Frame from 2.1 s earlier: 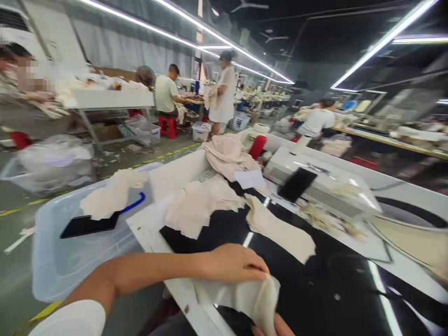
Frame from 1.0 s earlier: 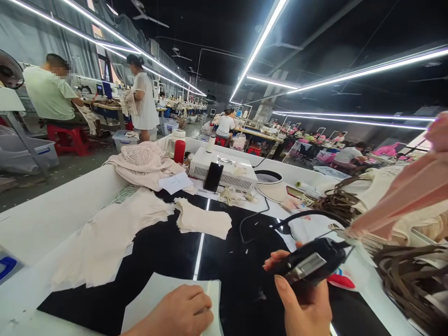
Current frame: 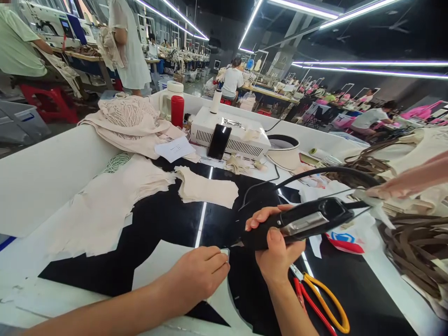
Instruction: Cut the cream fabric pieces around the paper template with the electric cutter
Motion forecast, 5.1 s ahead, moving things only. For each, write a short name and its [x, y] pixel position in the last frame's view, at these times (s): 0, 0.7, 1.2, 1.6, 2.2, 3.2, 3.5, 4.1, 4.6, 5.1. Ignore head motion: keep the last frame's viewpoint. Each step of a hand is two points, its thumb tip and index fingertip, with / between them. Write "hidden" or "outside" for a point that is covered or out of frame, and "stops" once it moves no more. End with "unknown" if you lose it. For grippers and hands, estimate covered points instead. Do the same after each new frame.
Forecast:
cream fabric piece: [181, 266] [179, 267] [178, 266] [178, 267] [178, 267] [178, 267] [176, 261] [175, 257] [182, 264] [188, 266]
black electric cutter: [298, 224] [299, 227] [298, 228] [296, 227] [300, 230] [292, 231] [332, 242] [372, 295] [384, 303] [364, 288]
left hand: [219, 268]/[226, 271] [218, 269]/[226, 273] [217, 268]/[225, 269] [214, 268]/[222, 270] [217, 267]/[223, 269] [216, 270]/[224, 269] [202, 250]/[214, 248] [231, 294]/[235, 291] outside [239, 320]/[242, 304]
right hand: [268, 224]/[277, 211] [271, 232]/[276, 214] [267, 233]/[273, 215] [266, 233]/[274, 213] [267, 234]/[277, 215] [257, 231]/[267, 217] [288, 244]/[297, 224] [317, 298]/[321, 262] [327, 305]/[328, 268] [314, 294]/[318, 259]

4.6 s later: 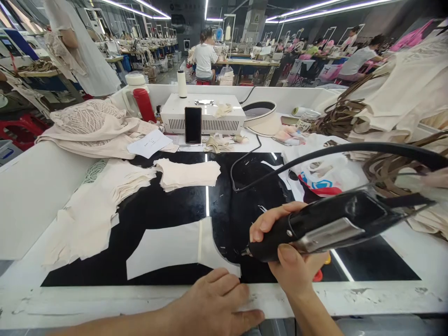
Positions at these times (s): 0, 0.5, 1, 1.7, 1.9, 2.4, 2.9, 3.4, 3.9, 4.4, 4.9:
cream fabric piece: [178, 247] [176, 246] [175, 245] [174, 246] [170, 243] [167, 243] stops
black electric cutter: [322, 226] [305, 218] [324, 218] [334, 241] [333, 241] [315, 238] [311, 239] [308, 229] [304, 230] [308, 240] [309, 242]
left hand: [249, 314]/[259, 313] [228, 278]/[232, 264] [264, 304]/[261, 283] [233, 271]/[231, 262] [223, 257]/[223, 254] [226, 255]/[229, 253] [224, 258]/[226, 260] [223, 260]/[226, 262] [223, 260]/[226, 264] [222, 260]/[227, 263] [209, 257]/[214, 261]
right hand: [277, 242]/[283, 212] [262, 235]/[272, 206] [276, 229]/[289, 203] [285, 263]/[290, 222] [283, 260]/[290, 222] [274, 260]/[278, 220] [274, 258]/[278, 222] [269, 241]/[280, 212] [262, 241]/[272, 214] [264, 253]/[273, 223] [266, 259]/[276, 221]

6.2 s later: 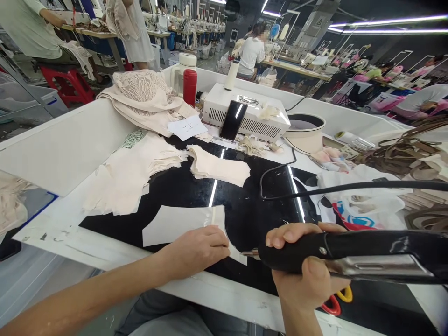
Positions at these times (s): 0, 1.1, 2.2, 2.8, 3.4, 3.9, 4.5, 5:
cream fabric piece: [186, 226] [186, 225] [205, 255] [198, 252] [197, 252] [196, 253] [196, 255] [196, 257]
black electric cutter: [357, 256] [367, 271] [333, 223] [302, 209] [306, 209] [300, 208] [310, 222] [307, 226]
left hand: [224, 250]/[228, 258] [224, 250]/[228, 256] [219, 239]/[225, 231] [217, 243]/[228, 230] [216, 241]/[226, 230] [215, 243]/[226, 231] [215, 244]/[230, 228] [216, 245]/[233, 228]
right hand: [306, 250]/[322, 227] [314, 265]/[327, 239] [289, 217]/[308, 209] [265, 209]/[279, 204] [267, 208]/[280, 203] [266, 207]/[276, 203] [265, 220]/[282, 209] [266, 229]/[280, 213]

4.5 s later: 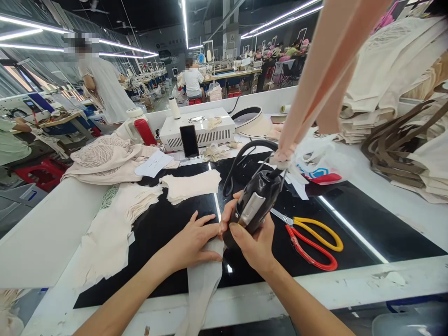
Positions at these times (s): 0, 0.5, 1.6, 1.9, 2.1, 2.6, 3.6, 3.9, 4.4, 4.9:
cream fabric piece: [204, 282] [204, 284] [198, 265] [199, 265] [199, 267] [203, 272] [203, 273] [203, 273] [200, 274] [201, 270]
black electric cutter: [255, 203] [253, 208] [267, 214] [282, 221] [282, 222] [243, 190] [226, 187] [231, 190] [239, 193] [244, 196]
left hand: [218, 260]/[225, 237] [219, 261]/[227, 236] [199, 239]/[215, 234] [198, 239]/[213, 239] [199, 241]/[213, 239] [204, 243]/[216, 239] [205, 244]/[216, 239] [205, 245]/[214, 243] [204, 246]/[215, 245] [206, 251]/[217, 252]
right hand: [224, 219]/[234, 203] [223, 227]/[234, 207] [239, 231]/[245, 205] [249, 240]/[252, 213] [249, 240]/[252, 219] [222, 204]/[232, 184] [208, 199]/[217, 183] [211, 205]/[220, 186] [217, 206]/[226, 186] [220, 211]/[228, 193]

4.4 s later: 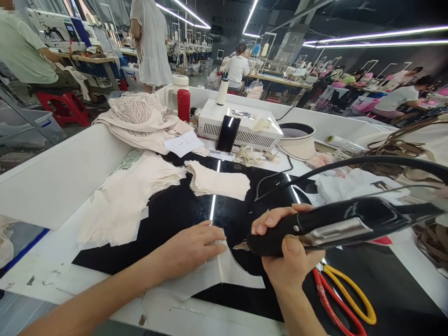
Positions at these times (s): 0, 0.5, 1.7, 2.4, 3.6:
cream fabric piece: [203, 275] [204, 271] [202, 269] [196, 260] [194, 261]
black electric cutter: [326, 229] [359, 244] hidden hidden hidden
left hand: [215, 248]/[226, 252] [214, 253]/[226, 259] [208, 255]/[226, 265] [225, 272]/[237, 273] [225, 282]/[234, 280]
right hand: [283, 229]/[294, 208] [278, 234]/[290, 216] [275, 244]/[288, 222] [316, 282]/[323, 249] [294, 266]/[304, 241]

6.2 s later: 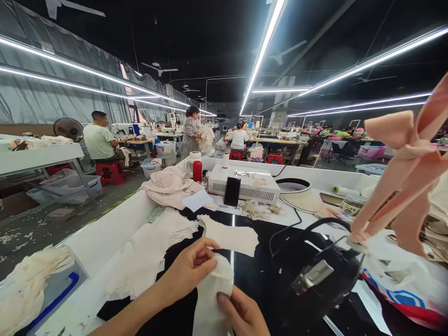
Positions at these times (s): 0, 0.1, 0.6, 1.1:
cream fabric piece: [212, 297] [211, 291] [226, 242] [228, 238]
left hand: [219, 261]/[218, 253] [212, 256]/[210, 246] [208, 228]/[210, 224] [213, 228]/[215, 230]
right hand: [218, 287]/[207, 291] [217, 279]/[208, 284] [235, 243]/[235, 245] [240, 223]/[243, 218]

